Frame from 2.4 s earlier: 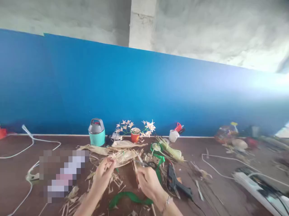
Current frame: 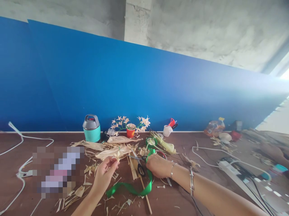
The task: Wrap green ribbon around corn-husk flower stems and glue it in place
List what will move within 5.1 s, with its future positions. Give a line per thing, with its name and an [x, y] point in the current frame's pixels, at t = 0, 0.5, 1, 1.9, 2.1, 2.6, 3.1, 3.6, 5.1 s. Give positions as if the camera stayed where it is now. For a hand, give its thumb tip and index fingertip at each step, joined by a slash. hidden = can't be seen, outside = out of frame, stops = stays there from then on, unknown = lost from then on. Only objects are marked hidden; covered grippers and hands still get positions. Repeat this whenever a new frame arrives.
green satin ribbon: [148, 188] [144, 194] [136, 201] [128, 197] [128, 197] [128, 197] [128, 197] [128, 197] [148, 182]
left hand: [118, 162]/[117, 163] [117, 159]/[117, 161] [117, 161]/[118, 162] [120, 163]/[123, 164] [120, 163]/[122, 165] [120, 163]/[122, 165] [121, 164]/[123, 166] stops
right hand: [153, 171]/[152, 172] [145, 157]/[141, 153] [120, 169]/[122, 167] [123, 169]/[126, 167] [123, 170]/[126, 168] [123, 170]/[125, 168] [123, 170]/[125, 168] [124, 168]/[126, 167] [124, 167]/[126, 165]

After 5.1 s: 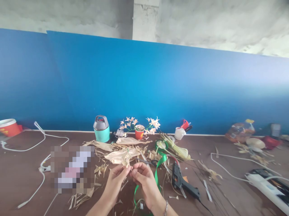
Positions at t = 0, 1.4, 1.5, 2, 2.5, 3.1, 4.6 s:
small corn-husk flower on a stem: [126, 161] [128, 162] [127, 162] [127, 161] [131, 164] [131, 169] [131, 159]
right hand: [133, 171]/[135, 168] [134, 172]/[136, 173] [133, 172]/[136, 172] [129, 172]/[129, 178] [129, 174]/[129, 176] [133, 170]/[131, 172] [177, 167]/[171, 166]

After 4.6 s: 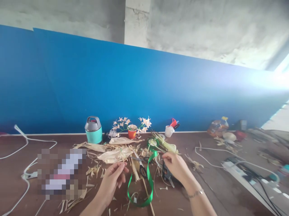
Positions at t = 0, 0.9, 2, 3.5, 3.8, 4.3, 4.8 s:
small corn-husk flower on a stem: [124, 157] [128, 159] [129, 161] stops
black hot glue gun: [167, 174] hidden [140, 175] stops
left hand: [125, 163]/[127, 166] [127, 165]/[127, 170] [129, 166]/[127, 173] stops

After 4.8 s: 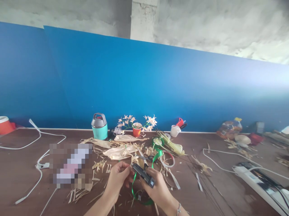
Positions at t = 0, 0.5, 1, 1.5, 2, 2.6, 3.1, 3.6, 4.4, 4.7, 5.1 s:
black hot glue gun: [144, 175] [143, 175] [143, 176] [143, 177] [144, 176] [144, 176] [144, 176] [144, 176] [145, 175] [154, 169] [170, 174]
right hand: [142, 179]/[142, 179] [143, 180]/[143, 181] [144, 181]/[144, 185] [145, 181]/[145, 186] [145, 181]/[144, 184] [145, 180]/[144, 184] [145, 181]/[144, 183] [145, 181]/[145, 186] [145, 180]/[144, 182] [159, 178]/[156, 175] [177, 182]/[173, 173]

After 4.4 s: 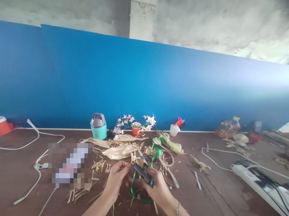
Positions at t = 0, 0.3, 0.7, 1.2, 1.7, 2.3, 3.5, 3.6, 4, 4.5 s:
small corn-husk flower on a stem: [134, 158] [132, 156] [131, 156] [128, 155] [133, 157] [134, 158] stops
green satin ribbon: [148, 202] [148, 202] [148, 202] [143, 194] [148, 186] [148, 187] [147, 185] [147, 185] [158, 177] [156, 176]
black hot glue gun: [144, 175] [153, 168] [169, 173] [171, 176] stops
right hand: [144, 179]/[143, 181] [158, 177]/[156, 174] [176, 181]/[172, 172] [137, 174]/[134, 175] [136, 164]/[139, 170] [134, 164]/[137, 170] [134, 164]/[136, 168] [134, 164]/[136, 168] [137, 163]/[142, 167] [135, 164]/[132, 167]

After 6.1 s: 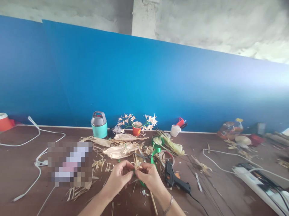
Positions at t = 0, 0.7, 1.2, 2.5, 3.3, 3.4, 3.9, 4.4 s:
green satin ribbon: [142, 183] [153, 162] [137, 176] stops
left hand: [136, 172]/[134, 171] [134, 179]/[133, 179] [132, 167]/[132, 171] [128, 163]/[127, 171] [132, 168]/[135, 168] [131, 168]/[135, 168] [131, 165]/[135, 168] [134, 166]/[134, 166]
right hand: [136, 172]/[139, 177] [139, 177]/[137, 180] [141, 172]/[142, 175] stops

